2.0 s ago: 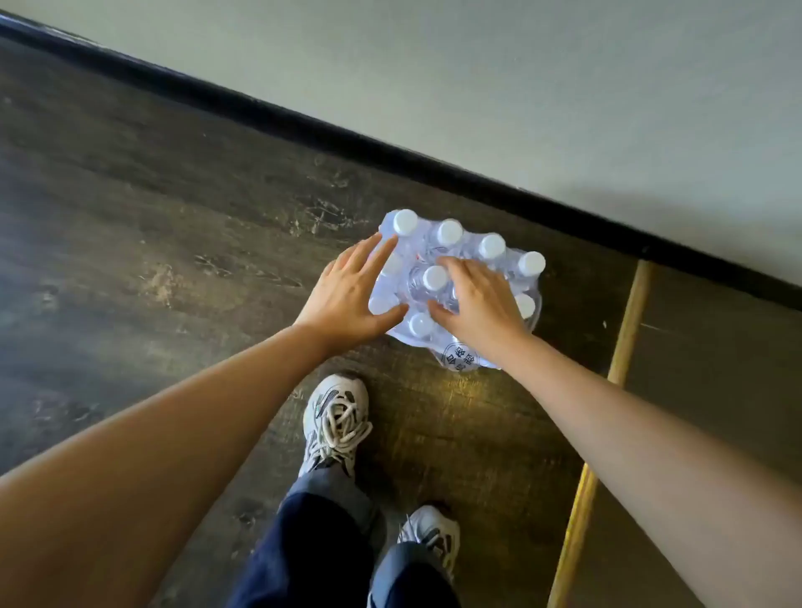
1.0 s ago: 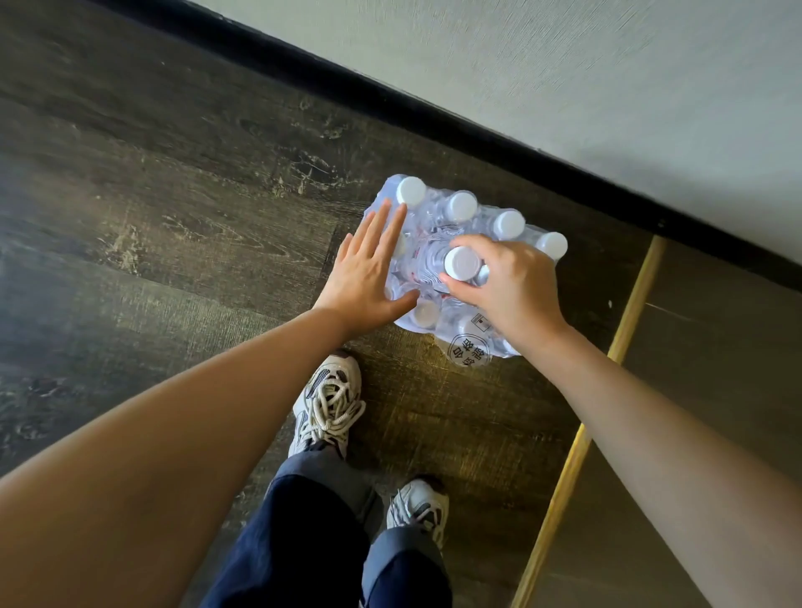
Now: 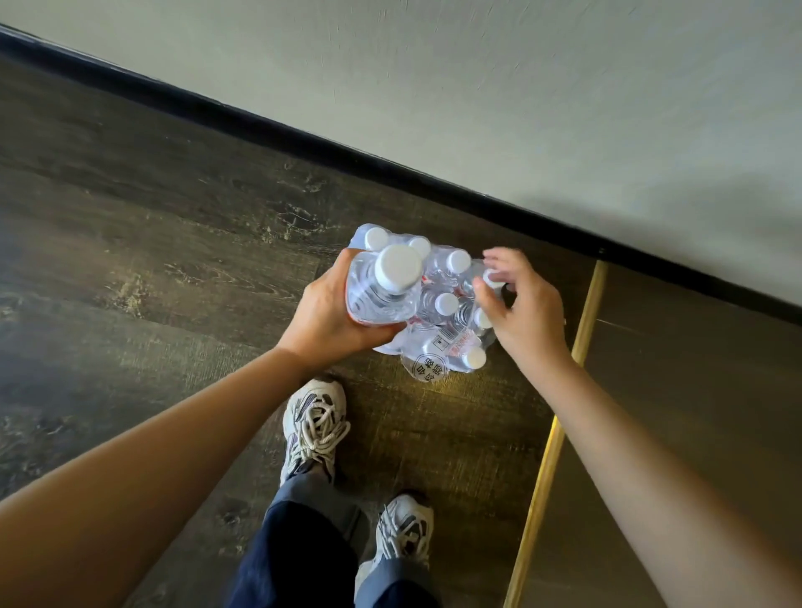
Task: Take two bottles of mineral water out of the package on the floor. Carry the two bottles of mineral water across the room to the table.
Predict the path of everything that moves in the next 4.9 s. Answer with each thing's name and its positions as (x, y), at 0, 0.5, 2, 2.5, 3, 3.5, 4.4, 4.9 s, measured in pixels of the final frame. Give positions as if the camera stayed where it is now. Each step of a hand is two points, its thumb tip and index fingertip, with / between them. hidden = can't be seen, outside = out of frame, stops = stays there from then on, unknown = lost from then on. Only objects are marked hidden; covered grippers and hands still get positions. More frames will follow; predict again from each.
clear water bottle with white cap and red label: (381, 288) (385, 305) (495, 275) (451, 265) (289, 9) hidden hidden hidden
clear water bottle with white cap and red label: (441, 307) (439, 309) (555, 289) (515, 269) (579, 49) hidden hidden hidden
left hand: (406, 323)/(376, 260) (406, 337)/(377, 275) (514, 318)/(490, 259) (485, 298)/(444, 242) (440, 93)/outside unknown
right hand: (470, 280)/(485, 254) (438, 311)/(438, 290) (512, 315)/(552, 262) (469, 300)/(507, 261) (446, 190)/(520, 87) unknown

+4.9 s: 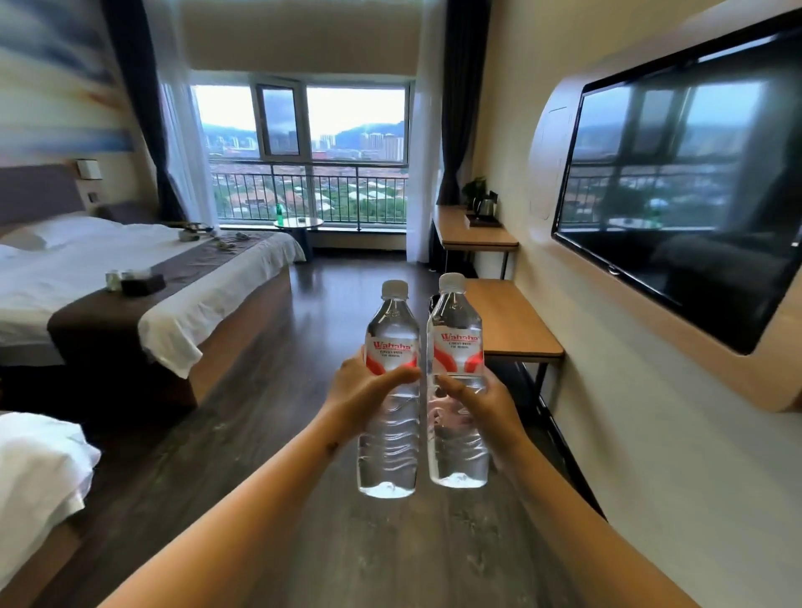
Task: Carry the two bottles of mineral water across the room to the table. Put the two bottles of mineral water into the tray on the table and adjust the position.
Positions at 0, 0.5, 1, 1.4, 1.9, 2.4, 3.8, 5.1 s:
clear water bottle with white cap and red label: (390, 391) (417, 307) (410, 269) (410, 239) (416, 222) (401, 210) (426, 189) (489, 201)
clear water bottle with white cap and red label: (456, 382) (466, 302) (450, 263) (442, 242) (438, 224) (420, 211) (439, 191) (491, 204)
left hand: (422, 368)/(407, 355) (435, 296)/(422, 289) (422, 259)/(413, 255) (421, 233)/(414, 230) (424, 216)/(419, 216) (407, 205)/(401, 204) (430, 185)/(429, 187) (488, 201)/(494, 200)
right hand: (434, 379)/(443, 363) (456, 296)/(457, 296) (440, 258)/(444, 260) (434, 237)/(438, 240) (432, 221)/(435, 222) (415, 208)/(417, 210) (435, 189)/(438, 192) (487, 205)/(494, 203)

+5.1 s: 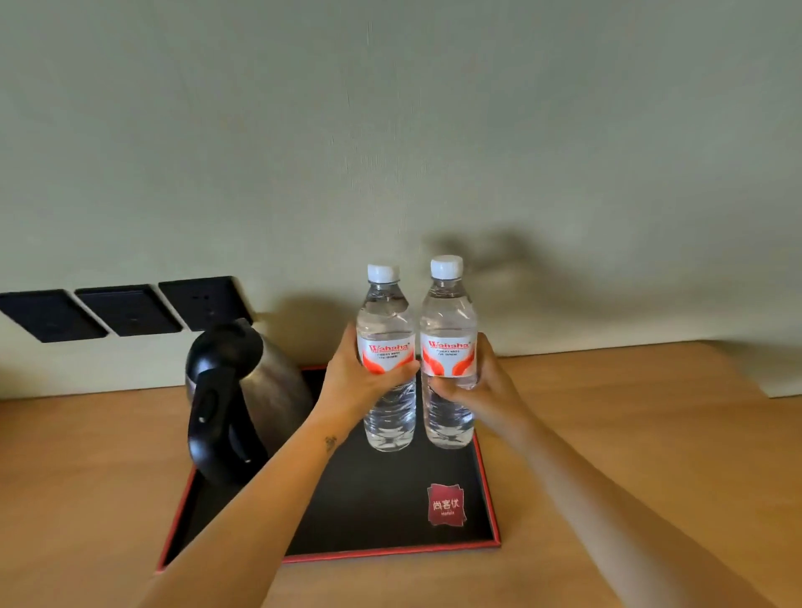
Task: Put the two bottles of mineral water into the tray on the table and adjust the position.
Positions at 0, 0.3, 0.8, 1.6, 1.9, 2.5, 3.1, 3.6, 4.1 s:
clear water bottle with white cap and red label: (387, 360) (381, 347) (392, 341) (386, 352) (387, 355) stops
clear water bottle with white cap and red label: (449, 355) (434, 340) (439, 340) (431, 348) stops
left hand: (420, 366)/(387, 321) (410, 362)/(381, 321) (416, 364)/(387, 320) (398, 306)/(372, 278) (405, 300)/(381, 287) (379, 309)/(408, 299) (413, 308)/(385, 284) (392, 314)/(391, 295) (393, 318)/(401, 297)
right hand: (426, 385)/(447, 334) (414, 376)/(437, 331) (422, 376)/(432, 333) (426, 299)/(440, 272) (416, 305)/(436, 284) (450, 306)/(428, 296) (416, 298)/(439, 282) (441, 306)/(430, 295) (446, 308)/(429, 298)

